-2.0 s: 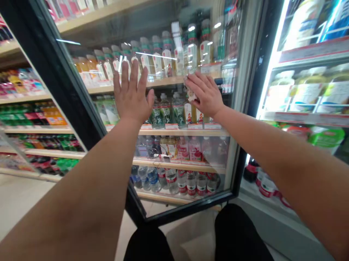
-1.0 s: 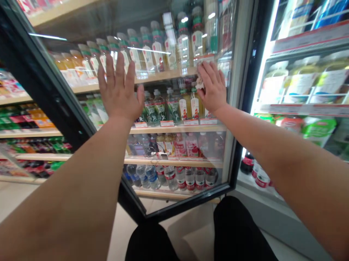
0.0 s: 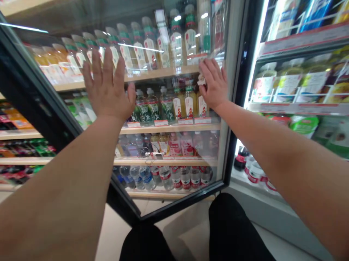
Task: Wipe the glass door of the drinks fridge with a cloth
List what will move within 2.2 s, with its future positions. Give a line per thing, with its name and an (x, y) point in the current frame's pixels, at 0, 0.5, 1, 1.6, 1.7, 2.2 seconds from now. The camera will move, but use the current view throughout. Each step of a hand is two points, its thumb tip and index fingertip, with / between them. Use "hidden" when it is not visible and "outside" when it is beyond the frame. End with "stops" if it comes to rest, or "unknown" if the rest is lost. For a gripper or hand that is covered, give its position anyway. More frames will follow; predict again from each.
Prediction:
small white cloth: (202, 78) (198, 78) (174, 94) (165, 83) (165, 84) (160, 97)
left hand: (136, 91)/(123, 56) (131, 97)/(122, 56) (130, 96)/(120, 55) (135, 87)/(122, 62) (135, 86)/(121, 64) (132, 87)/(121, 64)
right hand: (201, 87)/(198, 66) (197, 89)/(193, 66) (178, 97)/(165, 77) (168, 94)/(155, 69) (168, 94)/(157, 67) (164, 98)/(148, 76)

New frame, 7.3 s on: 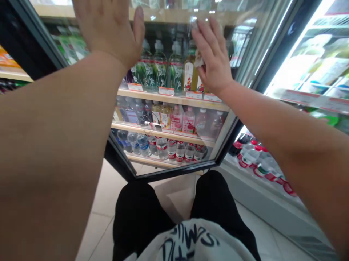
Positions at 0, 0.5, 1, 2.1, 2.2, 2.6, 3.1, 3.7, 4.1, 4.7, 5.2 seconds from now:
small white cloth: (199, 58) (170, 21) hidden outside outside (177, 19) (176, 45) (183, 34) (167, 44) (179, 51) (188, 56)
right hand: (204, 52)/(193, 17) (176, 35)/outside unknown

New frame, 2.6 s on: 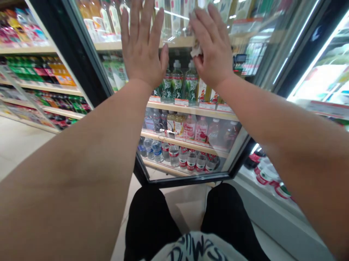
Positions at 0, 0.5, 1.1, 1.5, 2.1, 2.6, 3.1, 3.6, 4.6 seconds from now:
small white cloth: (196, 48) (194, 67) (201, 58) (187, 67) (196, 71) (205, 75) (230, 94) (209, 90) (159, 99)
left hand: (162, 53)/(162, 9) (164, 53)/(161, 11) (166, 48)/(163, 10) (167, 44)/(162, 8) (189, 89)/(201, 68) (201, 94)/(207, 88) (218, 107)/(231, 95) (203, 107)/(214, 95) (163, 117)/(166, 101)
right hand: (195, 67)/(182, 33) (197, 68)/(189, 39) (204, 68)/(193, 41) (193, 79)/(182, 56) (193, 69)/(189, 39) (241, 61)/(257, 38) (233, 88)/(239, 70) (230, 93)/(241, 74) (230, 95)/(243, 74)

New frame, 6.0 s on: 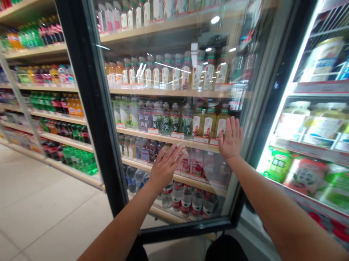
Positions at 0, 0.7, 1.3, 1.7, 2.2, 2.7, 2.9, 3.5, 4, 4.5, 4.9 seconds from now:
small white cloth: (183, 152) (185, 129) (201, 131) (189, 144) (173, 126) (169, 129) (189, 144) (183, 119) (168, 139) (154, 151) (158, 151)
left hand: (173, 160)/(183, 152) (184, 144)/(193, 134) (197, 140)/(207, 133) (179, 150)/(192, 144) (171, 142)/(182, 135) (169, 145)/(179, 136) (180, 149)/(193, 143) (183, 138)/(194, 130) (162, 147)/(174, 139) (146, 159)/(160, 150) (150, 157)/(162, 149)

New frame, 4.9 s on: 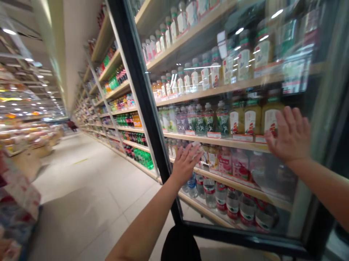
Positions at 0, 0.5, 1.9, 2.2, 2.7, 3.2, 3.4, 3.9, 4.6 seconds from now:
small white cloth: (197, 149) (214, 134) (228, 103) (241, 115) (228, 108) (244, 104) (239, 108) (217, 125) (220, 79)
left hand: (192, 155)/(201, 147) (209, 146)/(218, 136) (228, 126)/(241, 115) (236, 132)/(248, 125) (231, 124)/(242, 117) (235, 121)/(250, 103) (231, 124)/(240, 104) (196, 140)/(197, 126) (195, 139)/(197, 127)
right hand: (265, 133)/(277, 112) (279, 120)/(281, 107) (267, 131)/(279, 112) (267, 131)/(280, 112) (266, 131)/(279, 112) (266, 125)/(269, 107) (238, 128)/(233, 113) (223, 140)/(213, 132) (223, 96)/(213, 80)

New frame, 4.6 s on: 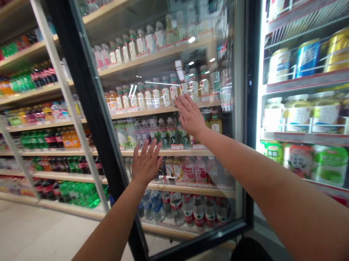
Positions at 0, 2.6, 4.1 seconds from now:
small white cloth: (179, 103) (175, 111) (181, 98)
left hand: (161, 156)/(162, 144) (141, 112)/(129, 92) (133, 90)/(123, 68)

